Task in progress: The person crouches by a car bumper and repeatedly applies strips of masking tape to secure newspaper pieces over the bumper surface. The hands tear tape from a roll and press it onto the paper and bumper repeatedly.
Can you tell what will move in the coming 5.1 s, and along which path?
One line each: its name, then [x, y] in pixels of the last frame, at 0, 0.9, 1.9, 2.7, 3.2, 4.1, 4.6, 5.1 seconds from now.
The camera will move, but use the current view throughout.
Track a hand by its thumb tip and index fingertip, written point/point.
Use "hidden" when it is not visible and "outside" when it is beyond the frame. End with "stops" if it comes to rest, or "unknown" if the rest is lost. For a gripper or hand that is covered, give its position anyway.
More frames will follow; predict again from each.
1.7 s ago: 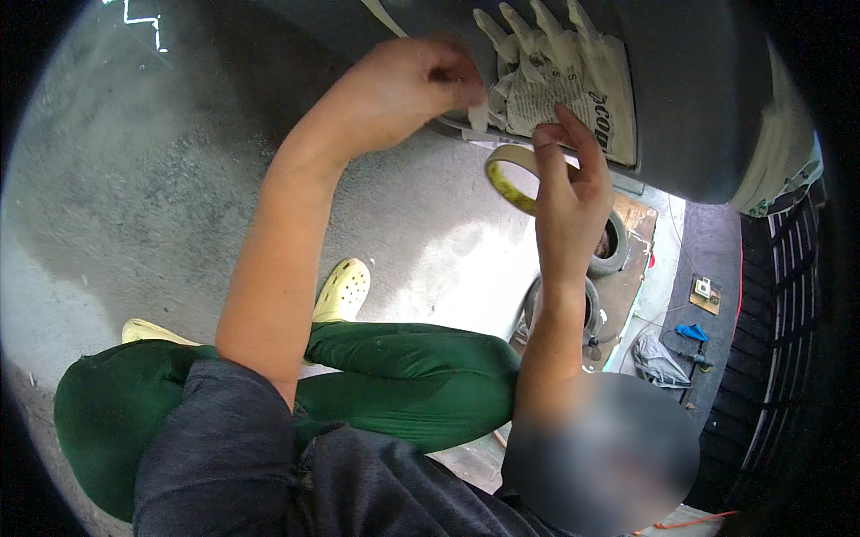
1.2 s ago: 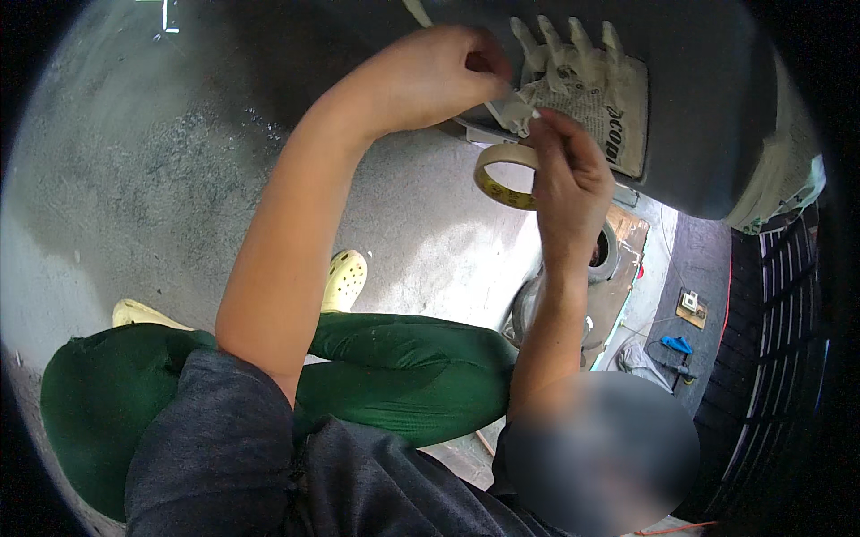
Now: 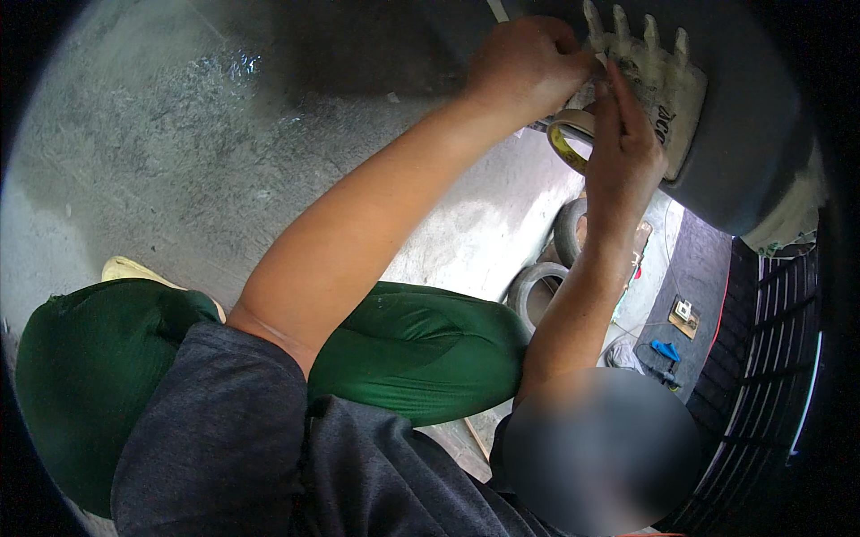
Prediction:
roll of masking tape: [579, 142] [581, 166] [577, 166] [576, 171] [574, 162] [587, 182] [571, 190] [570, 182]
strip of masking tape: [601, 60] [613, 69] [613, 73] [597, 67] [596, 50] [596, 50] [596, 50] hidden
left hand: [590, 64]/[572, 60] [595, 98]/[603, 63] [583, 71]/[604, 33] [582, 67]/[589, 65] [581, 74]/[596, 64] [532, 71]/[536, 63] [557, 113]/[563, 90] [559, 108]/[573, 96]
right hand: [603, 93]/[605, 66] [614, 114]/[615, 89] [612, 111]/[614, 87] [607, 121]/[608, 90] [608, 107]/[607, 69] [609, 127]/[607, 127] [595, 152]/[599, 113] [591, 127]/[586, 82]

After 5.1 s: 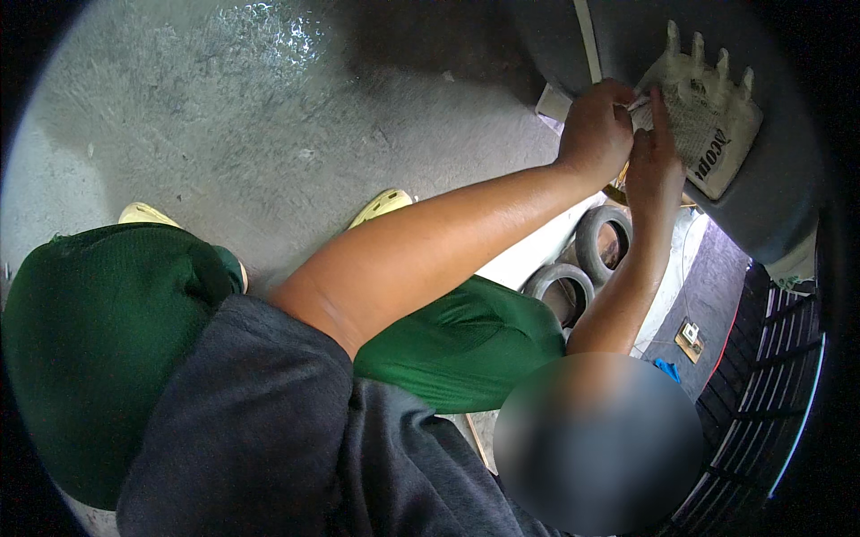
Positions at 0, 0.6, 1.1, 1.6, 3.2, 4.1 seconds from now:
roll of masking tape: [619, 185] [610, 176] [590, 164] [574, 171] [601, 149] [584, 164]
strip of masking tape: hidden hidden hidden hidden [607, 126] [625, 89]
left hand: [619, 112]/[632, 103] [630, 112]/[641, 104] [631, 71]/[632, 69] [577, 154]/[570, 147] [598, 134]/[589, 117] [617, 79]/[614, 65]
right hand: [646, 135]/[646, 92] [641, 144]/[647, 108] [620, 126]/[633, 90] [590, 172]/[599, 144] [591, 153]/[590, 141] [610, 129]/[639, 96]

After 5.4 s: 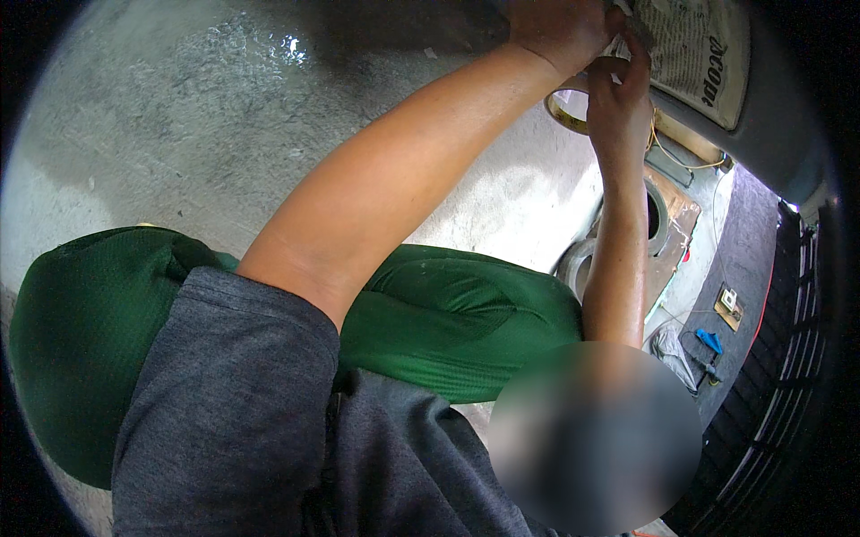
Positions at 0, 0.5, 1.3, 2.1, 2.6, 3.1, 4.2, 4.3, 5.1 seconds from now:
roll of masking tape: [575, 105] [575, 104] [555, 130] [581, 118] [597, 110] [588, 113] [598, 147] [598, 144] [587, 134]
strip of masking tape: hidden hidden hidden hidden hidden hidden [605, 48] [616, 60] [643, 48]
left hand: [618, 7]/outside outside [640, 75]/[634, 26] [591, 93]/[588, 76] [592, 115]/[580, 107] [581, 111]/[571, 102] [599, 45]/[597, 38] [600, 47]/[599, 38] [630, 33]/[625, 24]
right hand: [602, 66]/[624, 35] [593, 63]/[625, 23] [565, 122]/[590, 92] [574, 136]/[582, 109] [590, 125]/[593, 107] [583, 132]/[587, 101] [607, 103]/[615, 80] [614, 96]/[628, 66] [611, 94]/[628, 57]

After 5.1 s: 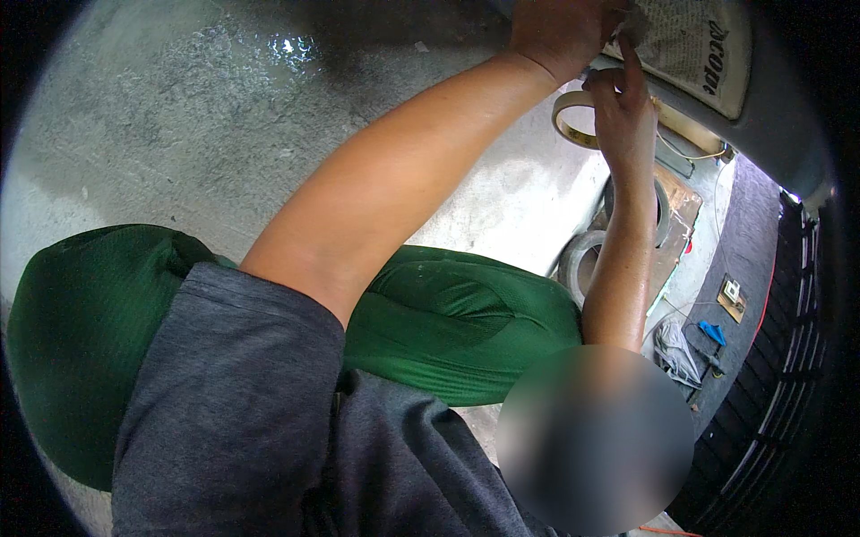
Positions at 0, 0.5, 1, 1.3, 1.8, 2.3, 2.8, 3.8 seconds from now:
roll of masking tape: [580, 119] [586, 119] [580, 120] [582, 126] [524, 93] [541, 96] [557, 99] [563, 144]
strip of masking tape: hidden hidden hidden hidden hidden hidden [554, 57] [608, 65]
left hand: [617, 12]/[612, 4] outside outside outside [540, 68]/[530, 73] [528, 75]/[527, 69] [544, 79]/[543, 79] [598, 59]/[589, 53]
right hand: [603, 77]/[618, 39] [605, 72]/[619, 40] [588, 75]/[612, 32] [592, 81]/[595, 85] [537, 80]/[533, 68] [532, 88]/[530, 80] [550, 90]/[545, 81] [548, 130]/[554, 146]

